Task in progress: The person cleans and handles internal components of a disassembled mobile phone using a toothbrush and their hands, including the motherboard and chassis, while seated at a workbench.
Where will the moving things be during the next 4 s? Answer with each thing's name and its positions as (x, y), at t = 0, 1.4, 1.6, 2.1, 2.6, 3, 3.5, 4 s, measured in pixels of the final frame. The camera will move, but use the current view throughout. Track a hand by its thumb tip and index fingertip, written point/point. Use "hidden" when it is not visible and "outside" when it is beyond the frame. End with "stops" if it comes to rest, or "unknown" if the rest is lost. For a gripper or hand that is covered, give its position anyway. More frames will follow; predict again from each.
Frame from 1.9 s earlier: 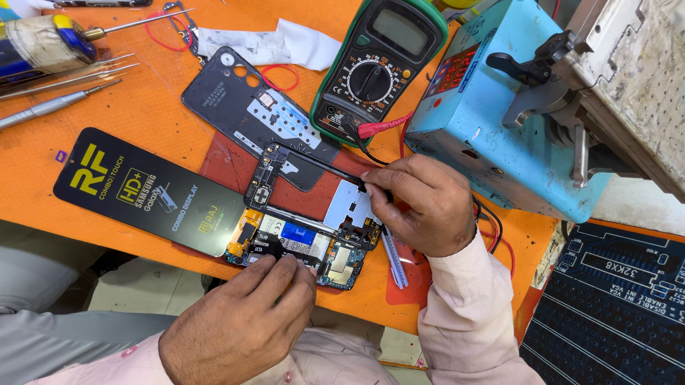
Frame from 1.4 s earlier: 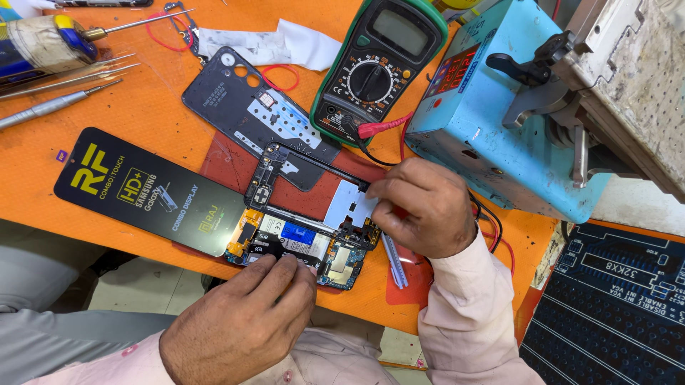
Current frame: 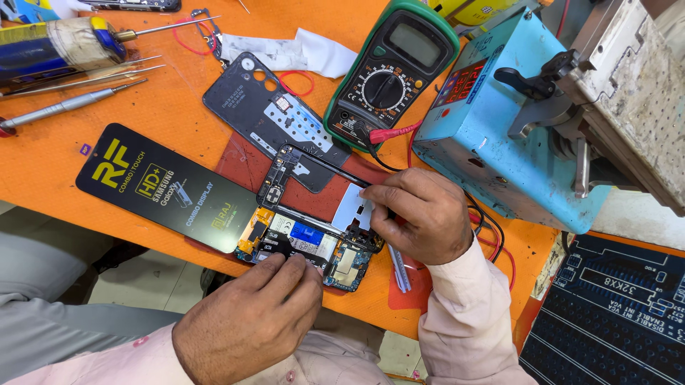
opened phone body with battery and motherboard: (305, 246) (303, 246) (303, 246) (300, 250) (289, 255) (291, 254) (282, 258) (282, 260)
left hand: (293, 322)/(309, 281) (293, 318)/(307, 282) (294, 320)/(308, 284) (218, 276)/(235, 229) (259, 267)/(236, 253) (257, 258)/(237, 253) (249, 263)/(235, 253) (249, 263)/(235, 258)
right hand: (379, 204)/(368, 195) (367, 208)/(362, 196) (355, 218)/(353, 206) (337, 250)/(339, 225) (315, 263)/(316, 239) (312, 259)/(314, 235) (263, 257)/(250, 242) (264, 255)/(247, 244)

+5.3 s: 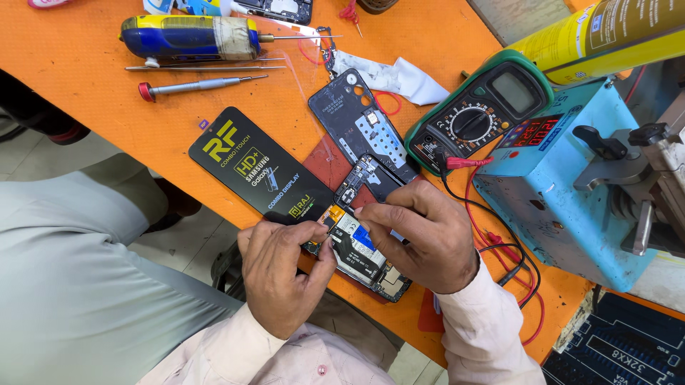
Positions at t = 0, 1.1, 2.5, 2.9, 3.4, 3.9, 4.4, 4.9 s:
left hand: (327, 243)/(318, 227) (331, 240)/(318, 218) (328, 239)/(316, 219) (329, 238)/(316, 219) (330, 238)/(316, 219) (327, 239)/(313, 222) (348, 257)/(346, 253) (359, 274)/(360, 264)
right hand: (365, 223)/(367, 208) (412, 224)/(412, 203) (413, 225)/(414, 206) (414, 224)/(417, 206) (413, 226)/(416, 205) (423, 223)/(425, 202) (396, 266)/(405, 244) (386, 256)/(405, 244)

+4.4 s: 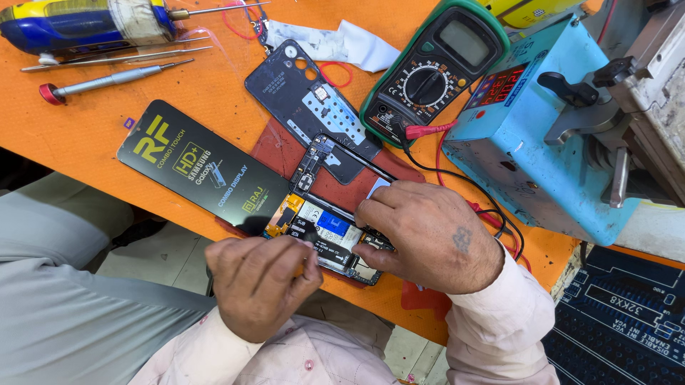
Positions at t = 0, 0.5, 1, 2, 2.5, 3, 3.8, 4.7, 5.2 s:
left hand: (312, 252)/(305, 248) (326, 267)/(323, 258) (289, 246)/(271, 233) (285, 242)/(275, 237) (286, 237)/(273, 232) (325, 280)/(332, 272) (347, 282)/(358, 270) (381, 300)/(364, 256) (385, 303)/(367, 255)
right hand: (362, 254)/(369, 230) (350, 245)/(368, 230) (337, 252)/(353, 235) (332, 259)/(347, 236) (336, 258)/(348, 231) (370, 257)/(387, 230) (372, 251)/(377, 225) (403, 251)/(424, 223) (419, 233)/(449, 209)

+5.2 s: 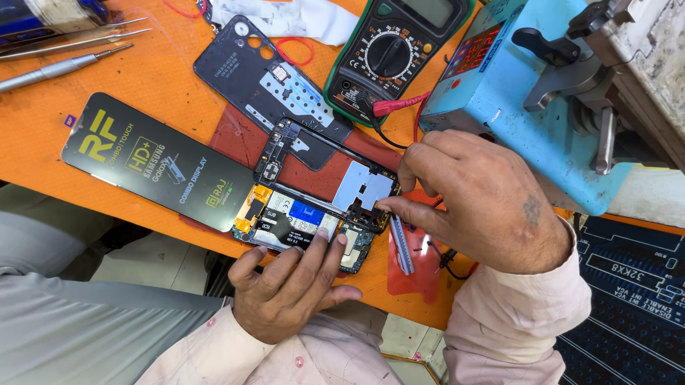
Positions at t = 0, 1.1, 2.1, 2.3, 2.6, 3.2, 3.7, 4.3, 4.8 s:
opened phone body with battery and motherboard: (304, 227) (304, 223) (313, 217) (310, 218) (309, 220) (318, 211) (315, 219) stops
left hand: (360, 286)/(339, 239) (367, 289)/(340, 232) (354, 295)/(339, 255) (348, 297)/(338, 255) (344, 293)/(337, 257) (314, 289)/(328, 258) (319, 276)/(323, 250) (311, 274)/(321, 252) (306, 275)/(320, 255)
right hand: (386, 212)/(415, 184) (377, 200)/(396, 181) (358, 266)/(370, 248) (356, 267)/(369, 250) (355, 268)/(366, 251) (358, 261)/(351, 241) (352, 265)/(346, 246) (356, 258)/(352, 230) (356, 264)/(360, 248)

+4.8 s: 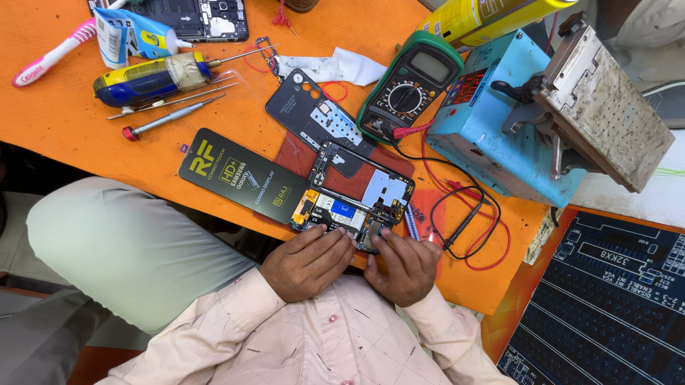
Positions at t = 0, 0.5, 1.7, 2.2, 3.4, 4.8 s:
left hand: (340, 259)/(350, 244) (353, 269)/(356, 249) (325, 288)/(327, 265) (253, 277)/(264, 255) (350, 260)/(363, 237) (366, 249)/(374, 220)
right hand: (375, 253)/(379, 239) (373, 269)/(372, 268) (372, 273)/(366, 271) (399, 256)/(402, 255) (371, 256)/(369, 245) (378, 249)/(386, 235)

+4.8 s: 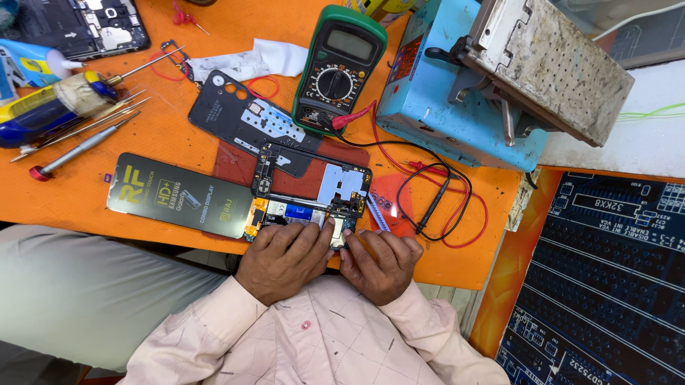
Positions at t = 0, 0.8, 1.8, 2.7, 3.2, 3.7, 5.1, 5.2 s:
left hand: (329, 250)/(330, 221) (333, 257)/(330, 228) (318, 256)/(326, 237) (320, 264)/(325, 246) (318, 268)/(322, 251) (316, 271)/(317, 257) stops
right hand: (345, 247)/(348, 232) (346, 254)/(349, 237) (347, 254)/(342, 238) (336, 259)/(337, 238) (334, 260)/(338, 235) (337, 251)/(339, 224) (325, 212)/(328, 205) (325, 212)/(327, 207)

